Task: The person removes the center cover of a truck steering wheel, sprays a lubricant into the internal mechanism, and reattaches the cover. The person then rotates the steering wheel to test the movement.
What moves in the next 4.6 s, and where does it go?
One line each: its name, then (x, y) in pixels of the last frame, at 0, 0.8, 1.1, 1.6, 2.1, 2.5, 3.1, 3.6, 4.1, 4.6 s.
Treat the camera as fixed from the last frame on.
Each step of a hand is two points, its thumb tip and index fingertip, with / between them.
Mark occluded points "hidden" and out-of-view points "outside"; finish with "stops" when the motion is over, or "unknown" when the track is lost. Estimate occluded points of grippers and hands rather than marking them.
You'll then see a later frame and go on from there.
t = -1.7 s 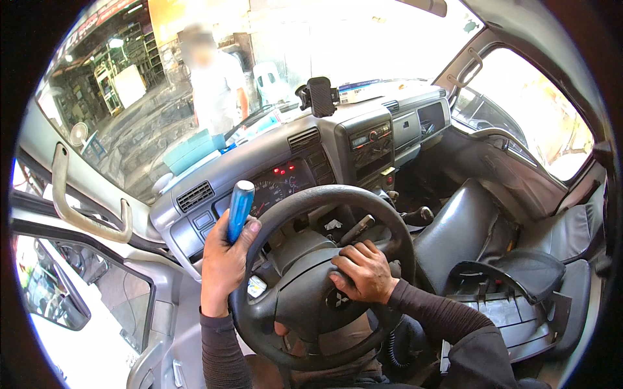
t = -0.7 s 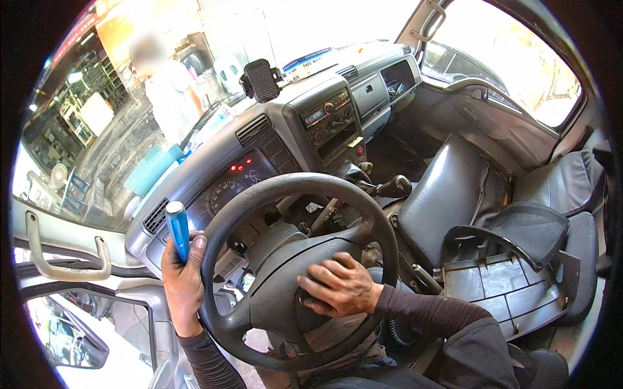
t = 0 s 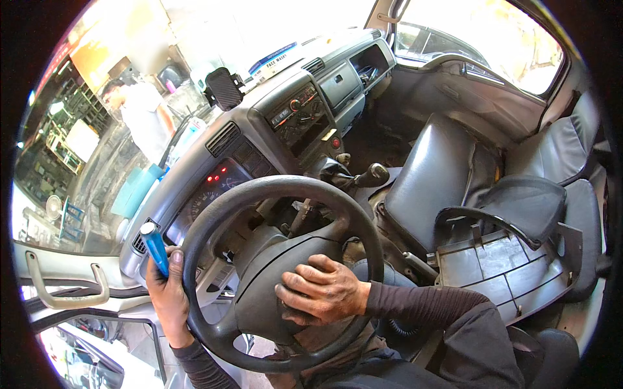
blue-handled screwdriver: (159, 255) (157, 256) (165, 251) (171, 266) (214, 321) (208, 325) (201, 334) (197, 338) (187, 345) (185, 354)
black steering wheel: (282, 274) (281, 272) (270, 279) (250, 304) (223, 329) (231, 333) (244, 299) (269, 287) (276, 279) (279, 275)
left hand: (174, 252)/(174, 250) (173, 254)/(171, 249) (183, 250)/(179, 246) (181, 273)/(185, 267) (218, 331)/(223, 320) (215, 332)/(219, 323) (211, 334)/(216, 328) (210, 341)/(214, 334) (201, 348)/(201, 337) (197, 353)/(194, 344)
right hand: (290, 313)/(281, 289) (287, 282)/(286, 262) (277, 266)/(288, 256) (261, 271)/(263, 259) (218, 357)/(217, 301) (224, 352)/(219, 313) (266, 381)/(241, 361) (300, 322)/(287, 291) (303, 326)/(289, 289) (304, 324)/(289, 295)

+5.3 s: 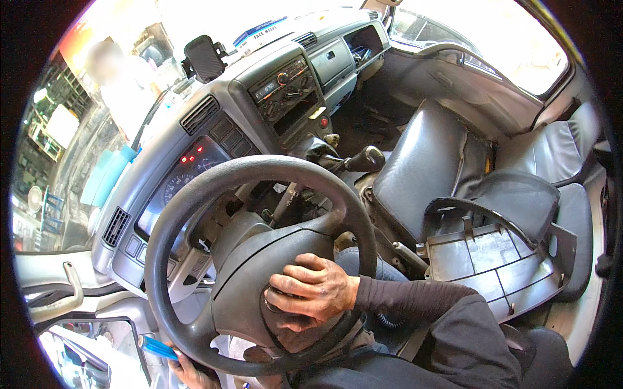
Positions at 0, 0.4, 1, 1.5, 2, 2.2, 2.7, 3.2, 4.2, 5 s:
blue-handled screwdriver: (162, 350) (165, 348) (167, 342) (168, 342) (170, 342) (170, 340) (171, 345) (169, 340) (167, 339) (169, 352)
left hand: (172, 348)/(168, 338) (177, 344)/(182, 339) (180, 340)/(187, 333) (180, 338)/(185, 332) (180, 340)/(183, 332) (177, 341)/(176, 333) (179, 342)/(176, 334) (181, 342)/(182, 335) (179, 339)/(184, 333) (179, 344)/(181, 340)
right hand: (285, 322)/(271, 296) (285, 317)/(270, 290) (284, 306)/(272, 277) (280, 293)/(275, 265) (270, 264)/(270, 239) (266, 263)/(267, 238) (270, 296)/(264, 268) (272, 300)/(264, 274) (291, 306)/(277, 280) (272, 323)/(256, 301)

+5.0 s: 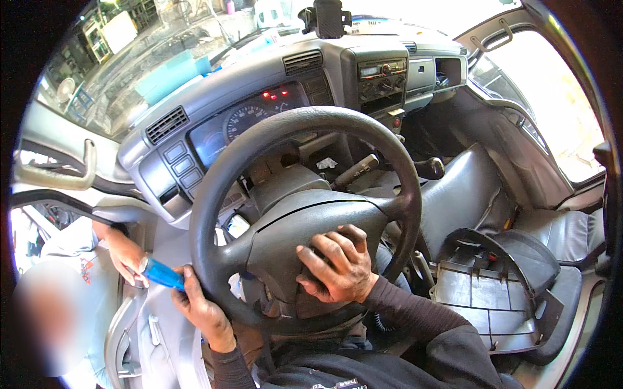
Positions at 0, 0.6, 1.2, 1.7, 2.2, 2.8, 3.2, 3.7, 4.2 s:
blue-handled screwdriver: (166, 277) (195, 159) (178, 223) (181, 220) (184, 217) (186, 215) (182, 211) (184, 204) (185, 197)
left hand: (183, 271)/(186, 268) (212, 170)/(204, 156) (201, 213)/(190, 196) (204, 213)/(192, 194) (205, 213)/(193, 194) (206, 209)/(194, 191) (207, 206)/(195, 187) (208, 202)/(197, 183) (209, 195)/(201, 177)
right hand: (299, 280)/(299, 250) (311, 245)/(319, 231) (287, 206)/(302, 191) (290, 183)/(307, 179) (234, 273)/(239, 257) (269, 312)/(260, 295) (265, 309)/(256, 292) (260, 306)/(252, 287) (254, 296)/(249, 279)

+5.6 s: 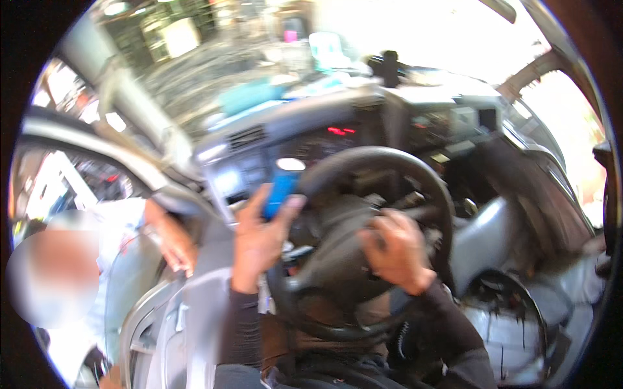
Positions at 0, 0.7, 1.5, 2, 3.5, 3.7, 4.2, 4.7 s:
blue-handled screwdriver: (279, 194) (304, 179) (272, 283) (267, 294) (242, 290) (242, 292) (239, 289) (245, 296)
left hand: (299, 199)/(286, 190) (321, 202)/(302, 182) (279, 283)/(260, 262) (285, 289)/(261, 268) (266, 290)/(246, 273) (261, 291)/(244, 270) (263, 291)/(247, 274) (265, 293)/(250, 282)
right hand: (363, 236)/(375, 229) (403, 240)/(405, 223) (394, 250)/(396, 232) (380, 275)/(388, 243) (311, 298)/(316, 271) (281, 312)/(274, 292) (275, 296)/(272, 266) (283, 249)/(294, 231)

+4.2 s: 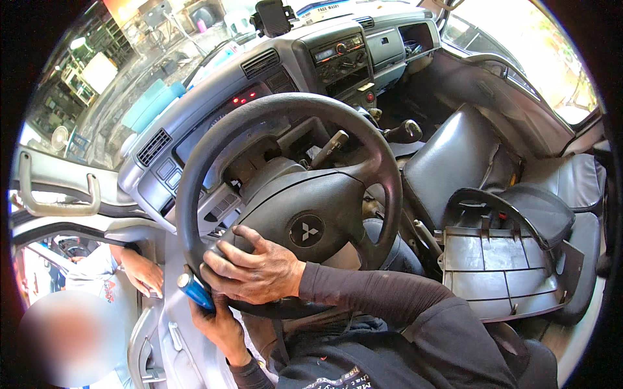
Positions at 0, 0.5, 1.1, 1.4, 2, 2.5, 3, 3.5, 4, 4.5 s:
blue-handled screwdriver: (198, 294) (204, 298) (208, 301) (202, 299) (204, 300) (214, 302) (222, 291) stops
left hand: (218, 288)/(201, 276) (219, 289)/(205, 283) (225, 291)/(202, 282) (218, 287)/(209, 283) (223, 291)/(199, 279) (230, 292)/(207, 282) (237, 284)/(211, 272) (238, 288)/(233, 287) (239, 290)/(230, 285) (239, 290)/(235, 287)
right hand: (220, 291)/(202, 264) (205, 244)/(208, 223) (277, 165)/(295, 155) (291, 170)/(302, 162) (293, 175)/(307, 165) (304, 215)/(312, 183) (322, 204)/(327, 179) (344, 196)/(350, 185) (338, 195)/(346, 187) (334, 194)/(344, 186)

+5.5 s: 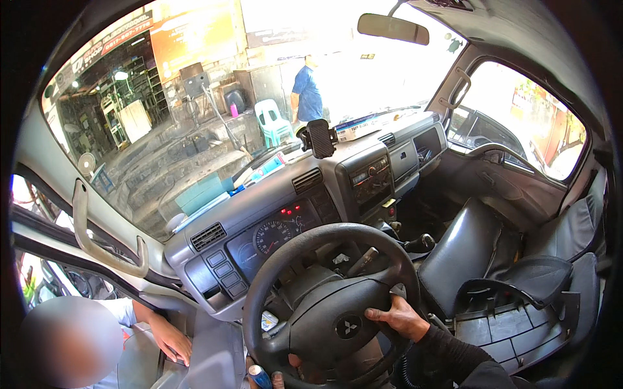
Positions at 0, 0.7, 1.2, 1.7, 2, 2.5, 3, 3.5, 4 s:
left hand: (280, 371)/(269, 371) (275, 373)/(250, 362) (278, 374)/(250, 359) (280, 374)/(250, 361) (276, 370)/(249, 358) (278, 371)/(252, 358) (281, 371)/(253, 359) (279, 370)/(251, 357) (276, 369)/(248, 355)
right hand: (366, 311)/(375, 294) (368, 324)/(375, 293) (378, 325)/(375, 301) (351, 361)/(346, 315) (330, 370)/(308, 328) (330, 363)/(302, 324) (320, 347)/(297, 317) (337, 323)/(315, 291) (364, 307)/(338, 275)

